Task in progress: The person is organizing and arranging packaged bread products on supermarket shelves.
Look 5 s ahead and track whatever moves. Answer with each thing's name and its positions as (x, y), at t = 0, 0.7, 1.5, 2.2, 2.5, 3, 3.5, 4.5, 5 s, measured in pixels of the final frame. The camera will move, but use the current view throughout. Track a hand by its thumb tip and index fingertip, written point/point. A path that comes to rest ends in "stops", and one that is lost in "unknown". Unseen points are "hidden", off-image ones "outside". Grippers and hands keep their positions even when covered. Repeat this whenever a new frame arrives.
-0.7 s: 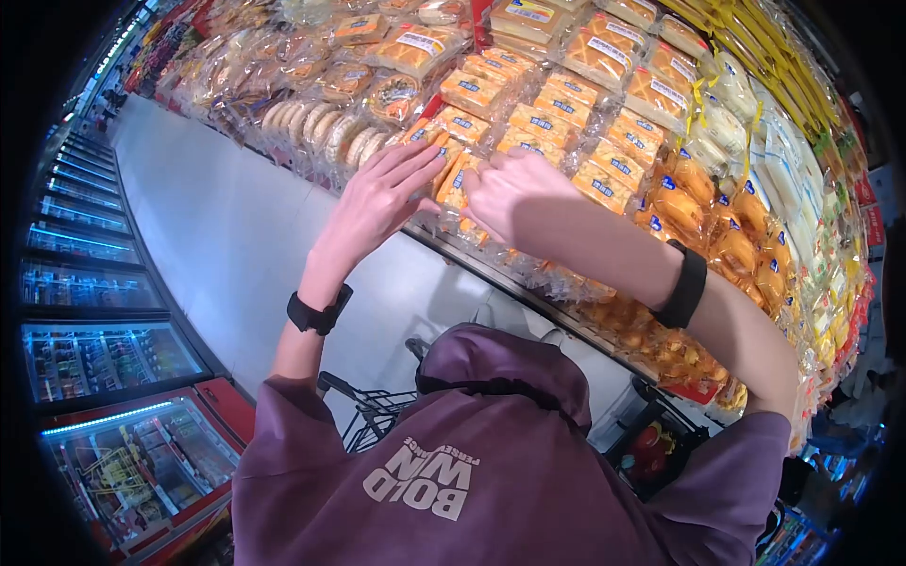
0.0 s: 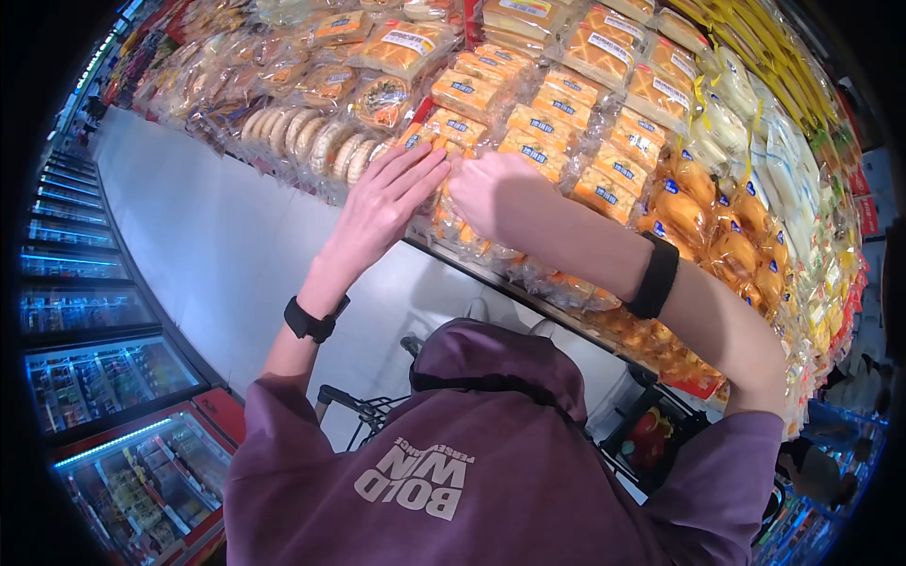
left hand: (409, 208)/(445, 163) (449, 219)/(454, 164) (447, 245)/(463, 165) (520, 257)/(548, 219) (526, 289)/(566, 244) (549, 276)/(582, 237) (557, 280)/(587, 238) (553, 189)/(552, 134) (463, 134)/(476, 90)
right hand: (465, 203)/(471, 202) (534, 171)/(541, 149) (511, 189)/(521, 174) (578, 286)/(567, 237) (596, 298)/(589, 243) (610, 299)/(603, 249) (597, 296)/(601, 249) (595, 197)/(613, 138) (588, 185)/(601, 122)

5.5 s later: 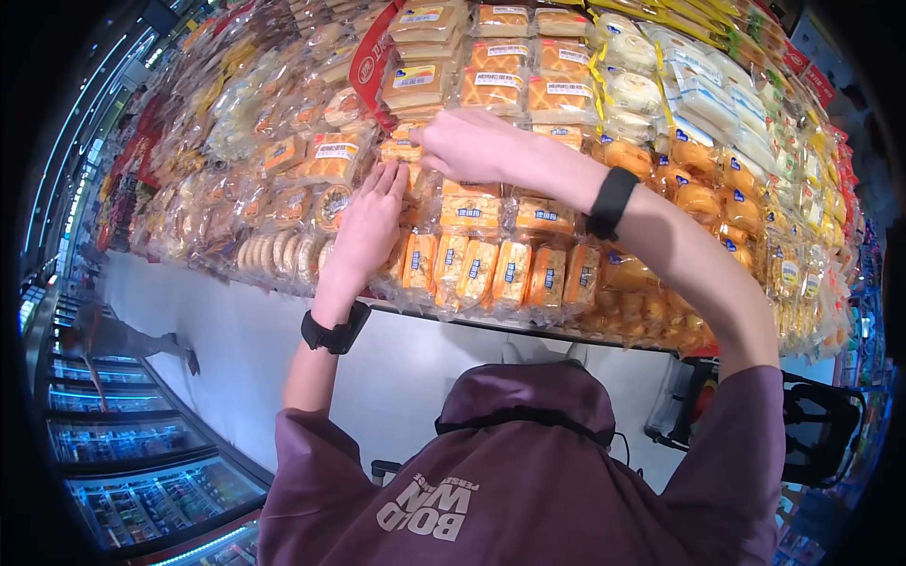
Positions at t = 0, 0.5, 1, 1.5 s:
right hand: (423, 169)/(428, 148) (408, 162)/(405, 143) (396, 165)/(406, 137) (411, 138)/(401, 135)

